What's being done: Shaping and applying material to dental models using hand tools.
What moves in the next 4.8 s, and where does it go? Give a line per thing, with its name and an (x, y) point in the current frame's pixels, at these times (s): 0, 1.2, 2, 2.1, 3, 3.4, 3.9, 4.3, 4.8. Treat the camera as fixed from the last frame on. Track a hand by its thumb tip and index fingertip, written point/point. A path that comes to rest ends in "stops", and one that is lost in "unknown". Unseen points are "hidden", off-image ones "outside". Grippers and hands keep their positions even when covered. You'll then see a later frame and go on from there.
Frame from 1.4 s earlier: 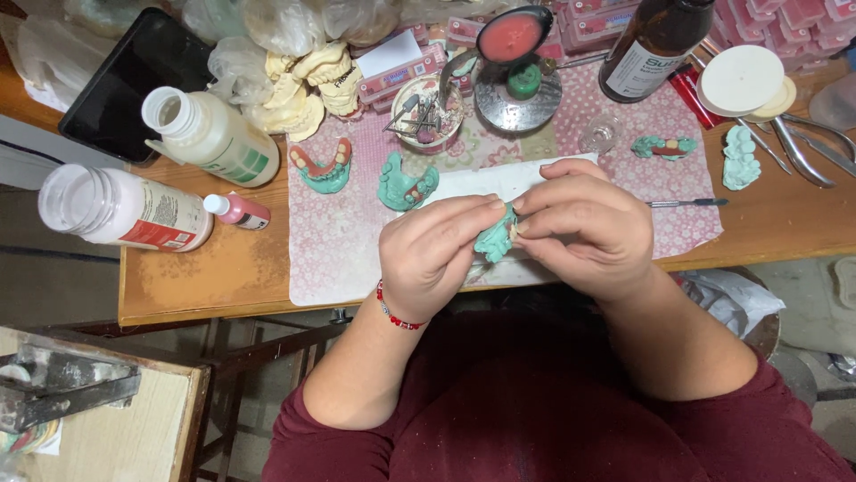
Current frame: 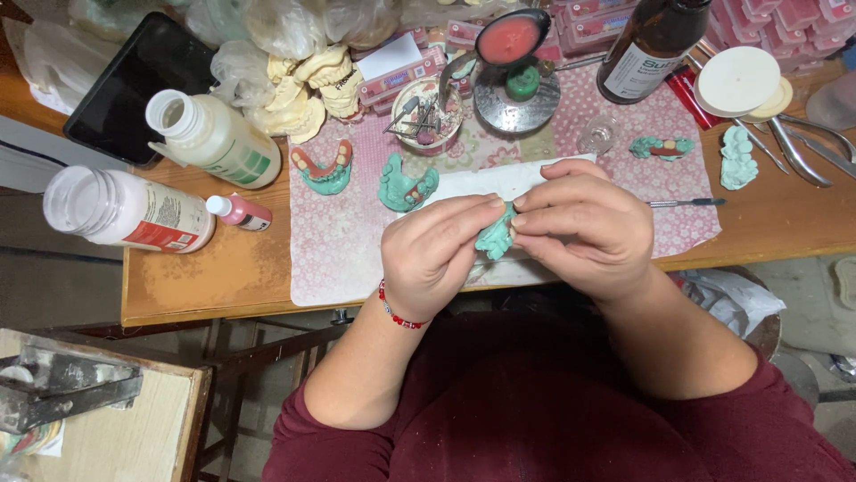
small green partial dental model with teeth: (496, 234) (496, 234) (487, 200) (487, 198) (488, 199) (483, 191) (494, 205) (522, 204) (513, 205)
metal dental spatula: (666, 204) (666, 204) (666, 204) (666, 204) (666, 204) (666, 204) (630, 201) (658, 216) (679, 207)
left hand: (472, 217)/(503, 210) (473, 222)/(501, 210) (490, 217)/(475, 162) (491, 216)/(476, 162) (516, 249)/(474, 148) (496, 231)/(465, 162) (498, 244)/(484, 182) (525, 247)/(513, 180) (516, 246)/(497, 171)
right hand: (511, 231)/(516, 226) (511, 233)/(515, 224) (517, 217)/(519, 196) (518, 216)/(520, 195) (517, 217)/(516, 202) (630, 160)/(653, 164) (658, 217)/(640, 205) (681, 230)/(662, 204) (699, 204)/(661, 189)

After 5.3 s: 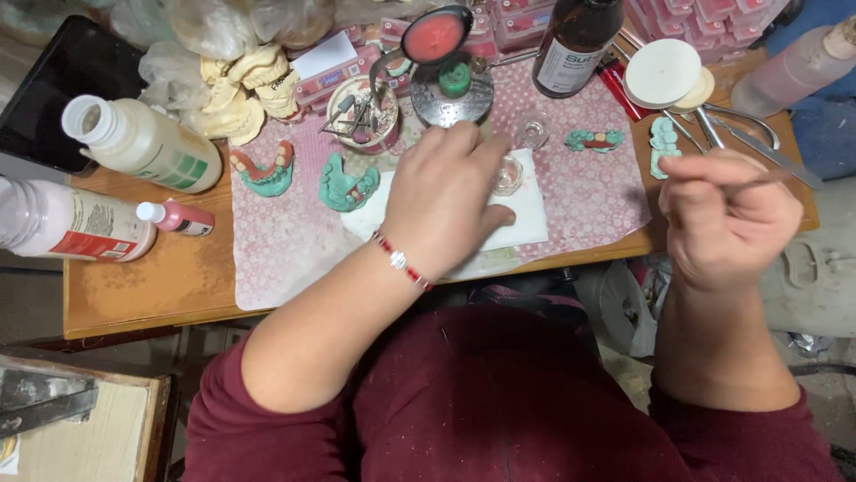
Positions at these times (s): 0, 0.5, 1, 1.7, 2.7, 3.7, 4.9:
metal dental spatula: (742, 183) (685, 244) (674, 253) (686, 268) (648, 222) (810, 310) (686, 301)
small clear glass mixing cup: (507, 175) (523, 180) (533, 208) (532, 198) (526, 185) (523, 188) (526, 192)
left hand: (510, 223)/(504, 139) (524, 197)/(539, 157) (539, 220)/(554, 187) (542, 217)/(551, 176) (532, 186)/(537, 155) (560, 210)/(534, 167) (534, 205)/(556, 177)
right hand: (681, 172)/(670, 161) (653, 247)/(645, 230) (602, 236)/(571, 226) (620, 243)/(580, 239) (609, 200)/(578, 203) (771, 304)/(769, 309) (608, 253)/(591, 233)

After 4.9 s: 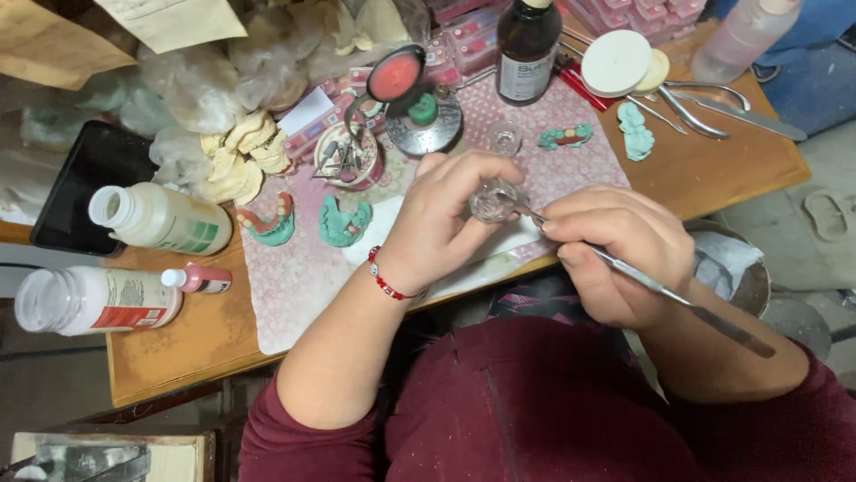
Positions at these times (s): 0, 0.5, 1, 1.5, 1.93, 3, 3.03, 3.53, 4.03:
metal dental spatula: (639, 276) (600, 295) (634, 260) outside (848, 244) (573, 178) (567, 177) (564, 180) (548, 176)
small clear glass mixing cup: (494, 201) (498, 212) (482, 196) (504, 202) (483, 187) (474, 167) (474, 166) (464, 153) (478, 194)
left hand: (504, 211)/(517, 182) (501, 209)/(513, 186) (510, 198)/(493, 168) (530, 230)/(521, 177) (514, 211)/(493, 165) (481, 176)/(482, 136) (480, 177)/(480, 135) (481, 174)/(464, 128) (476, 217)/(480, 181)
right hand: (570, 244)/(554, 228) (539, 260)/(524, 250) (617, 256)/(587, 247) (839, 236)/(843, 239) (816, 253)/(819, 258) (578, 172)/(565, 168) (578, 170)/(563, 167) (570, 177)/(563, 183) (561, 176)/(544, 184)

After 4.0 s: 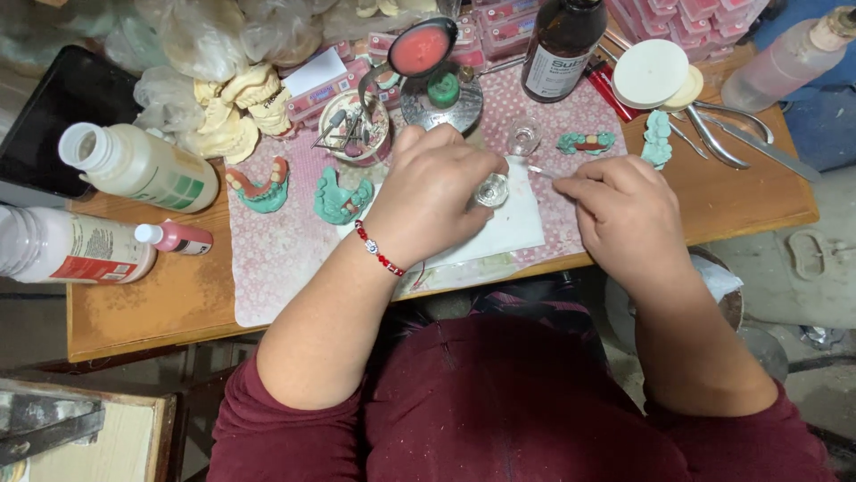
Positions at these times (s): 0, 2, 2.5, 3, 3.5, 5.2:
metal dental spatula: (562, 181) (608, 188) (598, 192) (666, 204) (754, 219) (754, 219)
small clear glass mixing cup: (491, 190) (508, 181) stops
left hand: (485, 214)/(497, 177) (202, 330)/(210, 337) (185, 348)/(192, 392) (211, 382)/(212, 386) (302, 330)/(289, 382) unknown
right hand: (578, 184)/(559, 190) (674, 177)/(658, 186) (659, 179)/(641, 189) unknown

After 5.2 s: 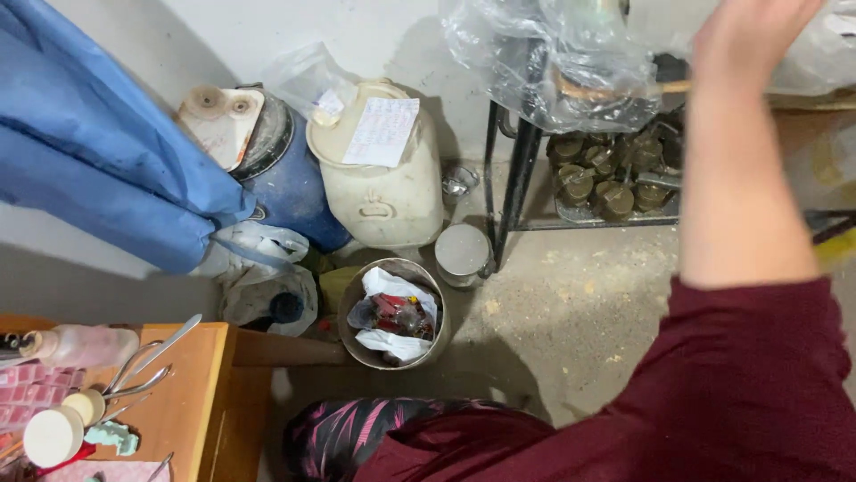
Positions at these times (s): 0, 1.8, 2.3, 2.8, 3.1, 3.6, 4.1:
pale green full-arch dental model: hidden (580, 14) (604, 5) (551, 64) outside outside outside
right hand: (700, 23)/outside (582, 26)/(616, 10) outside (563, 83)/(552, 54) outside/(256, 472) outside outside

